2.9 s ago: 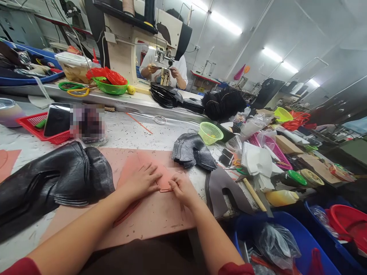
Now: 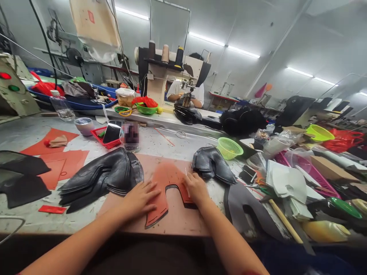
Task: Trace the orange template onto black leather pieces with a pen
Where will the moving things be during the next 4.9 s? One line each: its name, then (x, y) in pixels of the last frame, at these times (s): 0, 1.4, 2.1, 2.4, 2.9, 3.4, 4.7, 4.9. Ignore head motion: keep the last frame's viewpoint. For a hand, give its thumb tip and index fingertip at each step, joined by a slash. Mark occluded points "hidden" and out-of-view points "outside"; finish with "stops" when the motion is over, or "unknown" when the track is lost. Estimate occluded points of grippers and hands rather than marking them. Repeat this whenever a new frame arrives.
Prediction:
orange template: (168, 176) (172, 180) (173, 177) (172, 175) (171, 175) (172, 173) (250, 155) (258, 156)
white pen: (187, 177) hidden (204, 208) (204, 207) hidden hidden (273, 183) (285, 190)
black leather piece: (175, 187) hidden hidden hidden hidden hidden (208, 158) (208, 158)
black leather piece: (109, 166) (109, 166) (109, 166) (109, 166) (109, 166) (109, 166) (127, 168) (130, 168)
left hand: (154, 205)/(160, 191) (158, 211)/(162, 197) (173, 196)/(173, 191) (184, 197)/(187, 189) stops
right hand: (184, 182)/(183, 182) (154, 216)/(154, 223) (198, 205)/(195, 204) (198, 203)/(194, 202) (198, 196)/(195, 201) (197, 181)/(195, 181) (260, 176)/(262, 176) (269, 182)/(271, 182)

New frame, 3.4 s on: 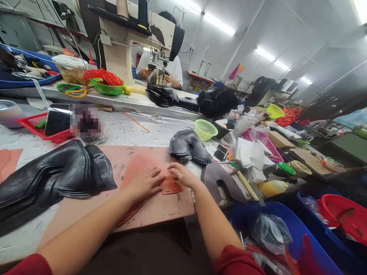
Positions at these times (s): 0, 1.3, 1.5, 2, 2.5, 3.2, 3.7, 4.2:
orange template: (146, 166) (223, 139) (230, 140) (156, 148) (143, 170) stops
white pen: hidden (242, 163) (252, 169) (189, 165) (168, 180) (175, 198) (137, 206) (173, 187)
black leather piece: (60, 162) (79, 169) (82, 171) (155, 179) (147, 179) hidden hidden hidden
right hand: (174, 170)/(172, 170) (231, 158)/(233, 158) (239, 164)/(240, 163) (178, 161)/(178, 160) (164, 182)/(162, 180) (168, 195)/(166, 193) (130, 206)/(129, 211) (166, 187)/(162, 189)

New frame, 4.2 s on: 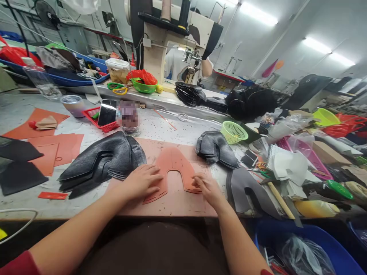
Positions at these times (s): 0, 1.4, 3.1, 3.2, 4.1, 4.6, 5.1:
orange template: (172, 163) (172, 157) (235, 132) (195, 141) (171, 161) stops
white pen: (199, 182) (211, 173) (264, 184) (229, 170) (202, 186) (203, 187) (201, 192)
black leather piece: (106, 148) (106, 148) (172, 165) (179, 172) (175, 170) hidden hidden
left hand: (158, 187)/(161, 179) (184, 181)/(187, 174) (163, 164)/(165, 152) (157, 161)/(160, 152) (159, 187)/(165, 174) (161, 188)/(166, 178) (161, 189)/(166, 178)
right hand: (192, 180)/(188, 182) (205, 170)/(202, 173) (251, 163)/(252, 161) (219, 158)/(217, 157) (194, 186)/(194, 184) (197, 185)/(196, 183) (194, 183)/(187, 182)

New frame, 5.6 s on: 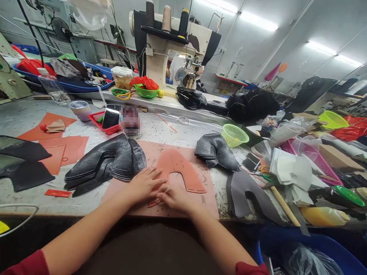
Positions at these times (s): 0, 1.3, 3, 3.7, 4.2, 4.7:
orange template: (173, 164) (174, 160) (255, 144) (179, 147) (170, 167) (170, 168)
white pen: hidden (195, 185) (270, 174) (210, 162) (195, 189) (201, 195)
black leather piece: (109, 150) (109, 150) hidden (178, 172) hidden hidden
left hand: (160, 190)/(165, 181) (186, 183)/(188, 174) unknown
right hand: (162, 191)/(160, 196) (196, 182)/(193, 187) (263, 163)/(261, 163) (200, 160)/(201, 160) (188, 192)/(188, 187) (192, 195)/(193, 193)

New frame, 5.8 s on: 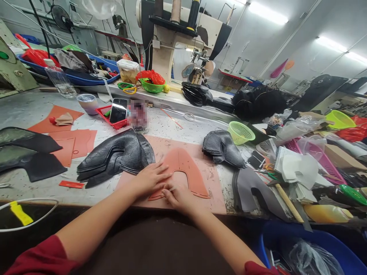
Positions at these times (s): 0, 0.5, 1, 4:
orange template: (179, 163) (179, 162) (179, 159) (254, 134)
white pen: (188, 187) (210, 187) (211, 195) (296, 174)
black leather piece: (118, 145) (118, 145) (118, 145) (177, 168)
left hand: (164, 184)/(171, 175) (166, 182)/(171, 175) (188, 184)/(193, 176) (164, 162)/(166, 158)
right hand: (162, 192)/(161, 194) (199, 182)/(196, 185) (204, 192)/(200, 192) (276, 163)/(277, 163)

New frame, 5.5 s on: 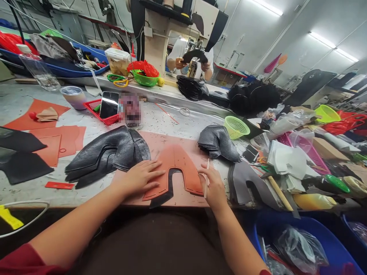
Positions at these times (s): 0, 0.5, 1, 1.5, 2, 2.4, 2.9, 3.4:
white pen: (206, 177) (197, 184) (205, 187) (212, 190) (208, 193) (212, 191) (232, 186) (195, 185)
black leather piece: (171, 177) (170, 178) (171, 175) (171, 175) (160, 194) stops
left hand: (158, 183)/(164, 173) (158, 184)/(164, 173) (157, 184)/(164, 174) (160, 181)/(163, 173) (184, 181)/(190, 172) stops
right hand: (201, 175)/(197, 173) (186, 178)/(178, 176) (153, 193)/(152, 198) (202, 185)/(197, 185) (201, 190)/(197, 189) (207, 186)/(200, 185) (225, 179)/(216, 177) (199, 182)/(197, 187)

